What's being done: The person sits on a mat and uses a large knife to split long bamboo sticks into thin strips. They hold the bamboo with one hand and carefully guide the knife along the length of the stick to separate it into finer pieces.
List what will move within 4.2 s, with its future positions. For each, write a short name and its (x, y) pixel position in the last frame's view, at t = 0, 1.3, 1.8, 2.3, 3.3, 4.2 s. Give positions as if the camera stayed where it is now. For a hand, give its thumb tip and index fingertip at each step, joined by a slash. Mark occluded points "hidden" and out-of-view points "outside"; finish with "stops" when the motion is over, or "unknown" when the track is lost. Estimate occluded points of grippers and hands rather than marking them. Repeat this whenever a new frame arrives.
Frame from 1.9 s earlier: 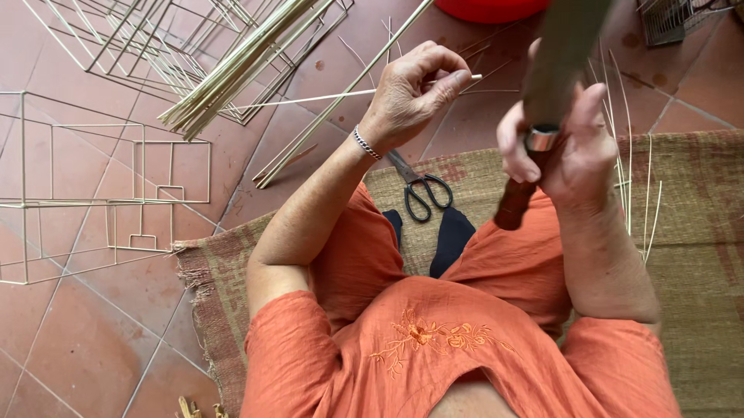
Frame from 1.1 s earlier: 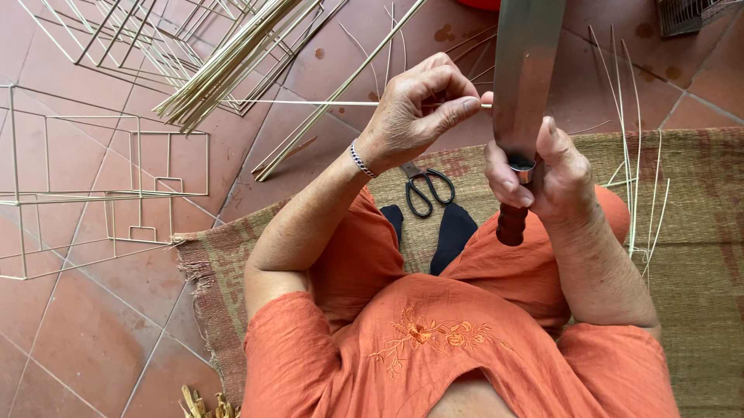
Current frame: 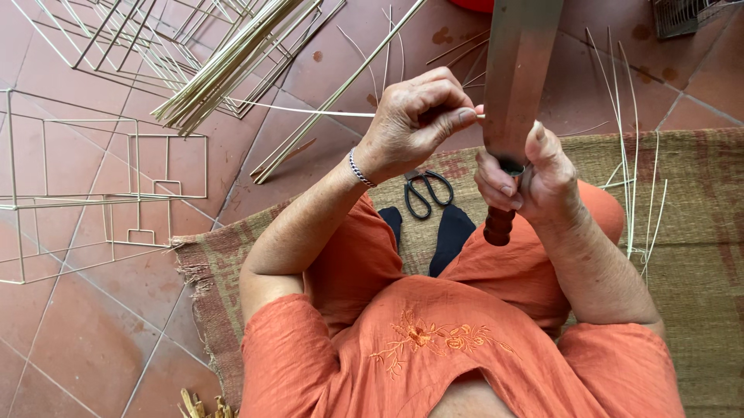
large knife with wooden handle: (513, 107) (526, 98) (538, 97) (495, 99) (511, 99) (560, 69)
long pale bamboo strip: (355, 114) (401, 121) (411, 122) (427, 121) (490, 106) (573, 74)
left hand: (478, 117)/(469, 113) (457, 113)/(459, 109) (455, 114)/(448, 115) (467, 118)/(462, 119) (457, 113)/(459, 112) (432, 77)/(442, 72)
right hand: (543, 127)/(481, 112) (562, 101)/(487, 107) (573, 98)/(472, 111) (528, 108)/(473, 138) (550, 98)/(480, 110) (577, 82)/(559, 77)

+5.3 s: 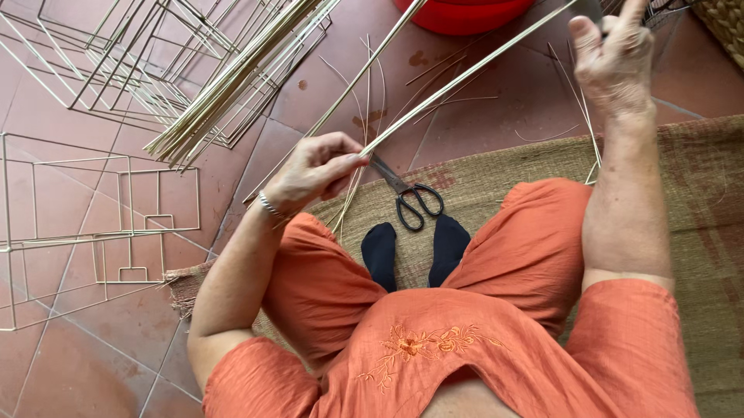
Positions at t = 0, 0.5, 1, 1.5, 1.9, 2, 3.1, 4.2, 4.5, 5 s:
large knife with wooden handle: (591, 9) (617, 45) (623, 125) (677, 155) (541, 131) (550, 141) (615, 194) (662, 199) (660, 195) (553, 171)
long pale bamboo strip: (467, 73) (366, 79) (430, 116) (528, 140) (516, 173) (518, 180) (594, 247) (643, 235) (646, 204) (637, 188)
left hand: (359, 158)/(366, 162) (302, 142)/(301, 138) (374, 151)/(371, 151) (501, 173)/(497, 172) (528, 184)/(532, 181) (532, 187)/(535, 186) (486, 160)/(487, 162) (457, 130)/(457, 129) (444, 101)/(442, 94) (406, 86)/(404, 85)
right hand: (584, 40)/outside (625, 43)/(661, 24) (614, 75)/(629, 77) (637, 118)/(656, 112) (536, 165)/(542, 159) (541, 169)/(546, 162) (607, 224)/(624, 218) (661, 223)/(663, 218) (631, 222)/(657, 214) (537, 175)/(553, 161)

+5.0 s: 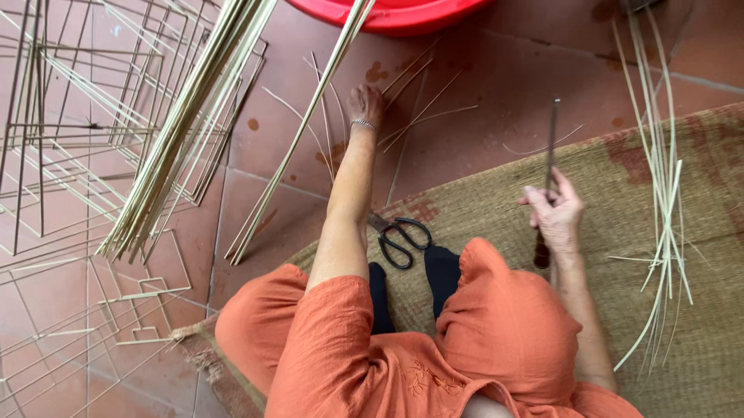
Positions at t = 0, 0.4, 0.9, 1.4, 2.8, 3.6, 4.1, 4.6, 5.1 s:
large knife with wooden handle: (549, 180) (556, 178) (556, 189) (565, 177) (607, 159) (394, 316) (402, 306) (405, 301) (402, 297)
thin yellowish bamboo stick: (407, 70) (395, 87) (387, 20) hidden hidden (319, 290) (306, 300) (300, 301) (297, 298)
left hand: (375, 94)/(372, 92) (385, 134)/(378, 122) (357, 84)/(366, 80) outside (213, 77)/(223, 73) (366, 289)/(373, 274) (366, 294)/(375, 281) (369, 299)/(371, 290) (377, 300)/(376, 294)
right hand: (529, 188)/(548, 165) (537, 187)/(557, 166) (537, 200)/(555, 183) (543, 190)/(561, 171) (630, 179)/(606, 125) (426, 356)/(370, 293) (440, 340)/(379, 299) (435, 330)/(378, 295) (432, 326)/(381, 296)

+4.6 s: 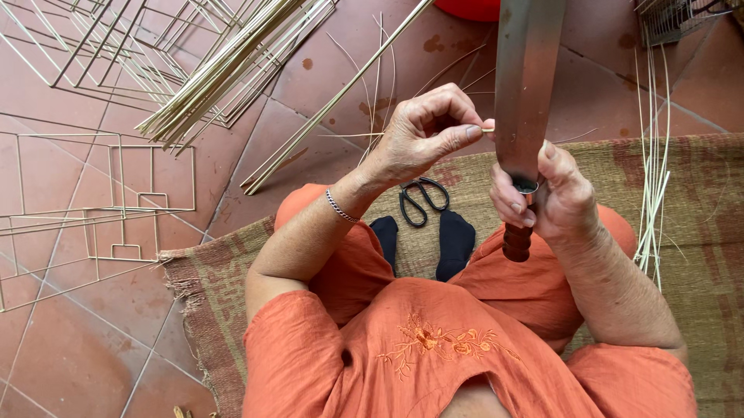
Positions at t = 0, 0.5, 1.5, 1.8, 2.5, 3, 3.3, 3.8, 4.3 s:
large knife with wooden handle: (524, 122) (518, 122) (530, 120) (524, 121) (517, 122) (508, 120) (523, 123) (520, 119) (514, 118)
right hand: (550, 142)/(490, 126) (545, 144)/(490, 130) (560, 149)/(492, 129) (555, 142)/(493, 135) (552, 135)/(488, 139) (541, 130)/(495, 131) (554, 124)/(481, 129) (553, 117)/(485, 129) (546, 120)/(483, 135)

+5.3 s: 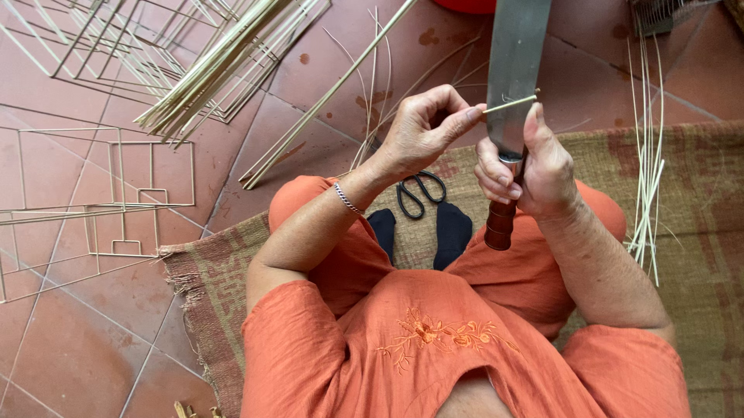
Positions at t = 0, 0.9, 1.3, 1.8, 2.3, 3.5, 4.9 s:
large knife with wooden handle: (511, 109) (509, 112) (517, 109) (498, 109) (515, 102) (521, 97) (458, 116)
thin yellowish bamboo stick: (430, 123) (448, 120) (455, 112) (489, 105) (520, 81) (529, 83) (460, 80)
left hand: (476, 115)/(468, 123) (477, 113)/(465, 120) (471, 102)/(465, 110) (473, 105)/(464, 117) (461, 87)/(454, 70) (490, 126)/(499, 126) (421, 130)/(423, 126)
right hand: (544, 104)/(482, 116) (537, 98)/(483, 123) (550, 99)/(489, 105) (529, 106)/(477, 112) (545, 87)/(489, 98) (521, 121)/(541, 66) (474, 137)/(457, 96)

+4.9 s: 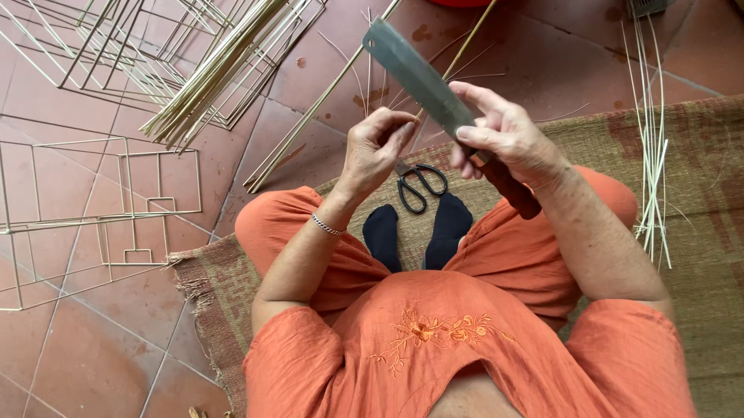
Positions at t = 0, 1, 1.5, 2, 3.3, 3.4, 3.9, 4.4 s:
large knife with wooden handle: (448, 110) (597, 74) (488, 98) (420, 142) (535, 65) (554, 65) (663, 69) (460, 96)
thin yellowish bamboo stick: (448, 74) (503, 98) (440, 74) (474, 80) (474, 102) (475, 102) (336, 130) (379, 100)
left hand: (413, 127)/(415, 122) (351, 190)/(356, 189) (395, 142)/(406, 139) (414, 152)/(423, 153) (365, 202)/(370, 205) (354, 205)/(359, 208) (318, 195)/(319, 197) (424, 93)/(425, 84)
right hand: (464, 130)/(446, 90) (601, 56)/(593, 54) (520, 114)/(501, 75) (448, 150)/(433, 128) (545, 68)/(541, 41) (557, 61)/(556, 37) (691, 19)/(683, 8) (476, 113)/(451, 81)

